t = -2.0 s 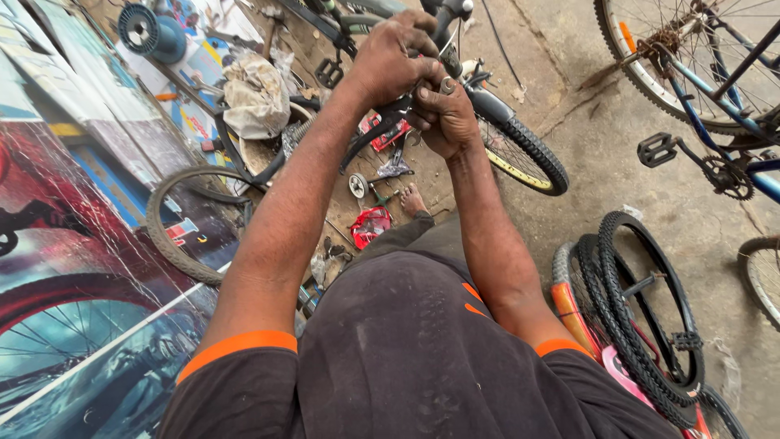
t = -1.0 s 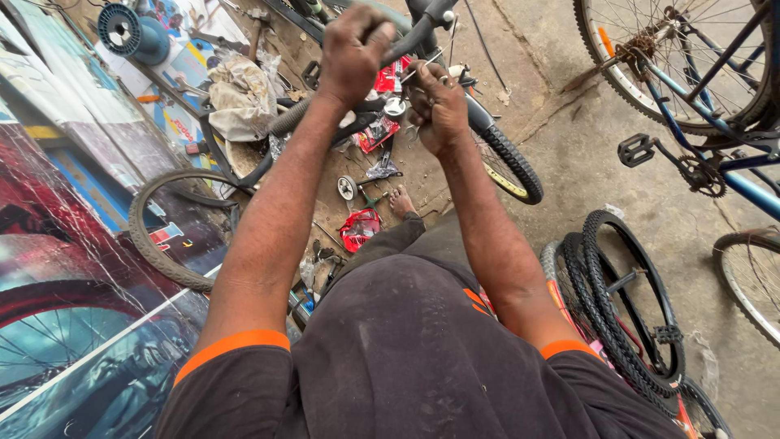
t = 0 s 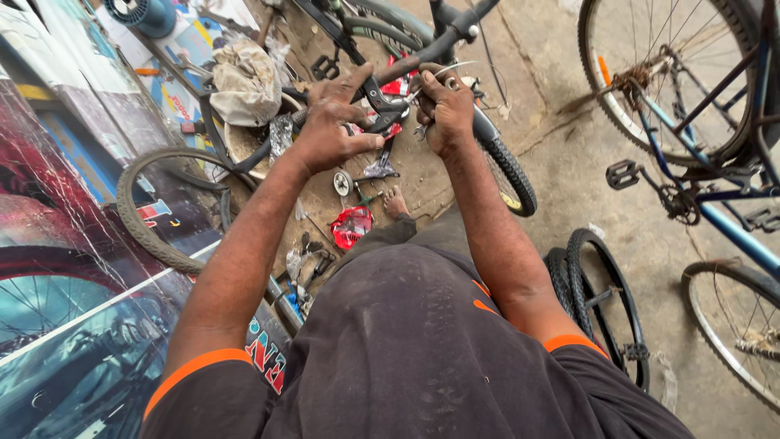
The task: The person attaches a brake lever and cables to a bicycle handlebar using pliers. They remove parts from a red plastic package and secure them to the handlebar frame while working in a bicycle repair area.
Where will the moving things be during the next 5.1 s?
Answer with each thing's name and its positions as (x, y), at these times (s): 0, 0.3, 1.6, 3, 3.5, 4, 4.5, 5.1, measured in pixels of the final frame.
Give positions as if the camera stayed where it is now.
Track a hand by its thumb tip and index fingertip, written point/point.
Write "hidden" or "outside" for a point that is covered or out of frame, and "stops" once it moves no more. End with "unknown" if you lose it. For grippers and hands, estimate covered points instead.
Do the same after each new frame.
dark green bicycle: (400, 24) (402, 18) (431, 50) (393, 17) stops
red brake cable packet: (396, 83) (396, 83) (396, 83) (396, 83) (396, 83) (373, 106) (348, 130) (247, 181)
small metal wrench: (450, 82) (459, 67) (500, 232) hidden hidden hidden hidden (352, 181)
left hand: (380, 149)/(370, 128) (375, 143)/(363, 110) (356, 99)/(347, 88) (362, 239)/(354, 236) (374, 307)/(375, 313) (406, 331)/(407, 339) (363, 263)/(364, 266) (241, 196)/(246, 194)
right hand: (427, 73)/(424, 71) (428, 59)/(430, 55) (500, 187)/(501, 193) (487, 140)/(483, 144) (383, 105)/(386, 103) unknown

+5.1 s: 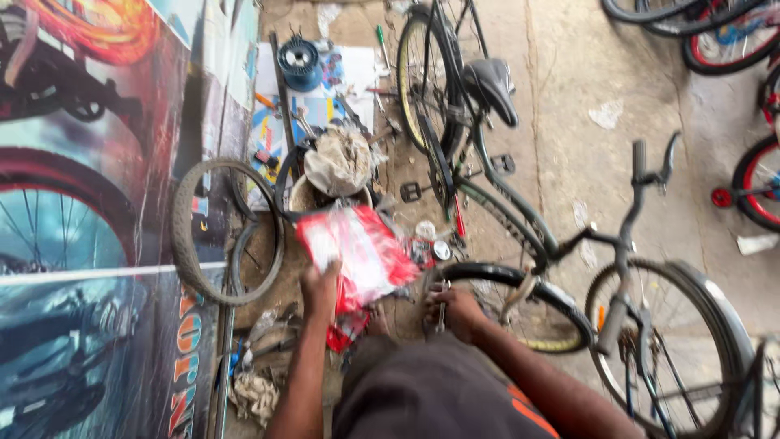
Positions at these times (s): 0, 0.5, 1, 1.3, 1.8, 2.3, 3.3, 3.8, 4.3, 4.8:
red brake cable packet: (356, 255) (427, 261) (411, 294) (452, 296) (559, 311) (580, 333) (509, 274) (530, 303) (487, 311) (415, 341)
left hand: (339, 262)/(339, 261) (400, 273)/(400, 259) (403, 304)/(404, 292) (452, 321)/(454, 304) (525, 319)/(515, 304) (579, 334)/(570, 308) (514, 316)/(501, 299) (529, 335)/(524, 322) (465, 324)/(430, 295) (377, 287)/(373, 282)
right hand: (433, 302)/(425, 304) (472, 293)/(471, 285) (552, 311)/(545, 301) (465, 330)/(467, 329) (563, 356)/(559, 335) (554, 294)/(552, 294) (506, 297)/(502, 282) (546, 277)/(534, 266) (476, 332)/(468, 327) (474, 412)/(465, 408)

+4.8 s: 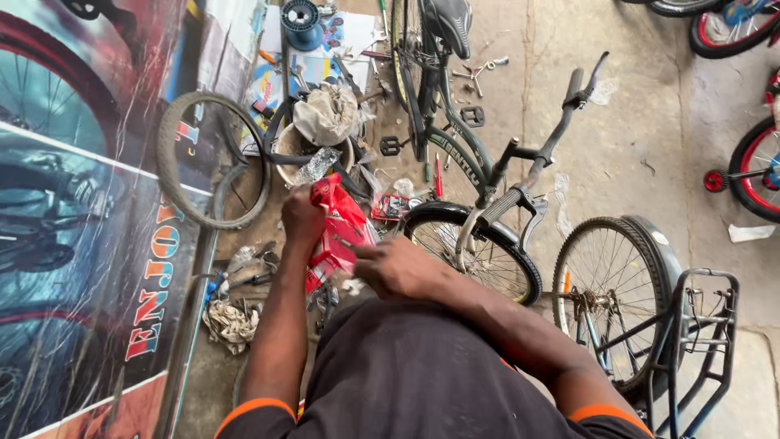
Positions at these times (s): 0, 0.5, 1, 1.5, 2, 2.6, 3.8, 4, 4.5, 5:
dark green bicycle: (463, 152) (463, 152) (463, 152) (463, 152) (463, 152) (463, 152) (439, 135) (439, 135) (457, 133) (457, 133)
red brake cable packet: (340, 229) (392, 218) (376, 215) (395, 186) (422, 196) (703, 274) (432, 229) stops
black brake cable: hidden hidden hidden hidden (433, 260) (370, 216) (301, 171) (310, 163) (447, 194) (480, 169)
small metal wrench: hidden (451, 218) (433, 223) hidden hidden hidden (396, 139) (408, 139) (454, 173) (520, 222)
left hand: (318, 187)/(316, 184) (351, 200)/(356, 184) (339, 191)/(340, 167) (402, 223)/(408, 215) (416, 228)/(415, 255) (349, 213)/(337, 199) (296, 181)/(290, 172) (306, 182)/(301, 173) (451, 234)/(446, 223) (417, 134)/(442, 128)
right hand: (370, 276)/(360, 269) (430, 225)/(451, 204) (422, 228)/(424, 238) (414, 234)/(415, 239) (485, 213)/(488, 219) (603, 243)/(596, 234) (388, 145)/(396, 150) (398, 146)/(398, 152) (459, 157)/(444, 162) (521, 231)/(509, 221)

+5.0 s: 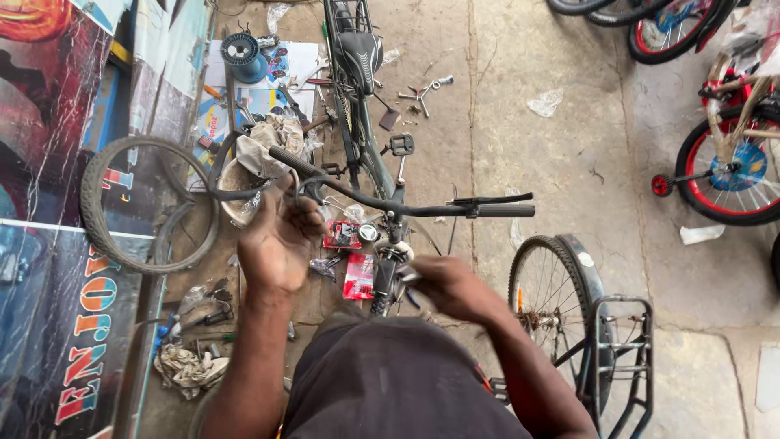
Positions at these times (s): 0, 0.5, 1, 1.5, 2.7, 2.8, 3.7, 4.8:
dark green bicycle: (375, 165) (375, 165) (375, 165) (375, 165) (375, 165) (375, 165) (381, 165) (383, 179)
black brake cable: (353, 226) (382, 252) (352, 313) (379, 271) (430, 281) (425, 285) (441, 296) (435, 286)
small metal wrench: (407, 274) (439, 302) (510, 309) (381, 311) (458, 274) (454, 275) (484, 267) (496, 250)
left hand: (273, 199)/(304, 189) (284, 152)/(291, 151) (290, 264)/(288, 270) (385, 232)/(402, 240) (444, 238)/(455, 245) (445, 244)/(452, 246) (473, 235)/(469, 216) (458, 242)/(466, 224)
right hand: (407, 285)/(397, 273) (427, 309)/(426, 306) (496, 293)/(495, 291) (377, 297)/(371, 289) (440, 260)/(438, 254) (438, 261)/(438, 251) (471, 251)/(465, 243) (475, 238)/(463, 236)

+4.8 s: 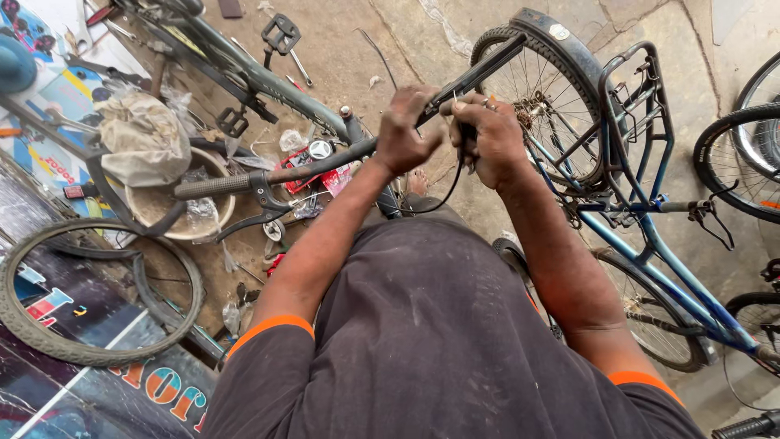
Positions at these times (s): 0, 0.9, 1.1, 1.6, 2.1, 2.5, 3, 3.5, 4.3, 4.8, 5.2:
black brake cable: (451, 189) (399, 189) (393, 182) (402, 180) (405, 185) (415, 195) (416, 198) (416, 194) (407, 193) (404, 194) (405, 174)
small metal wrench: (490, 106) (440, 146) (435, 141) (428, 153) (422, 150) (418, 145) (418, 146) (417, 145) (416, 142) (410, 151) (417, 145)
left hand: (436, 119)/(431, 93) (402, 148)/(397, 118) (393, 136)/(399, 124) (410, 118)/(408, 124) (473, 89)/(466, 60) (521, 62)/(510, 49) (420, 119)/(423, 114) (423, 124)/(412, 112) (473, 64)/(472, 90) (472, 87)/(463, 105) (477, 68)/(440, 76)
right hand: (459, 108)/(444, 114) (420, 134)/(409, 155) (415, 130)/(405, 151) (408, 139)/(403, 151) (404, 137)/(406, 149) (407, 137)/(412, 140) (406, 137)/(414, 144) (414, 141)/(416, 145) (400, 135)/(403, 130) (392, 142)/(392, 145) (387, 124)/(392, 131)

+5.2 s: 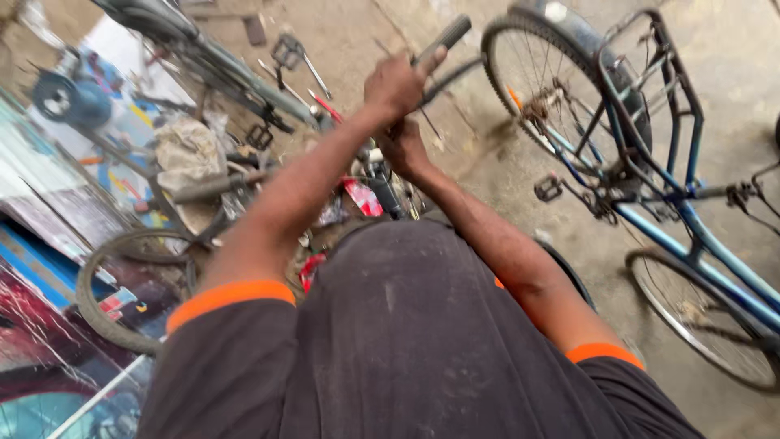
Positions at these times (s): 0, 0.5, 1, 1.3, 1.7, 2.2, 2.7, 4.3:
dark green bicycle: (274, 98) (282, 101) (298, 121) (309, 122) (307, 119) (306, 117) (306, 117) (326, 138)
black brake cable: (390, 168) (392, 164) (386, 157) (392, 139) (391, 139) (384, 167) (387, 209) hidden
small metal wrench: (397, 138) (405, 129) (414, 121) (470, 77) (467, 65) hidden hidden (590, 209)
left hand: (447, 53)/(417, 66) (414, 63)/(395, 57) (383, 171)/(384, 173) (392, 143)/(383, 151) (395, 151)/(385, 143) (386, 177)/(380, 170) (389, 216)/(385, 206) (304, 117)/(292, 131)
right hand: (366, 120)/(375, 126) (365, 133)/(361, 138) (398, 115)/(394, 134) (452, 66)/(449, 85) (443, 57)/(447, 73) (457, 81)/(448, 108) (458, 240)/(456, 232) (585, 213)/(575, 215)

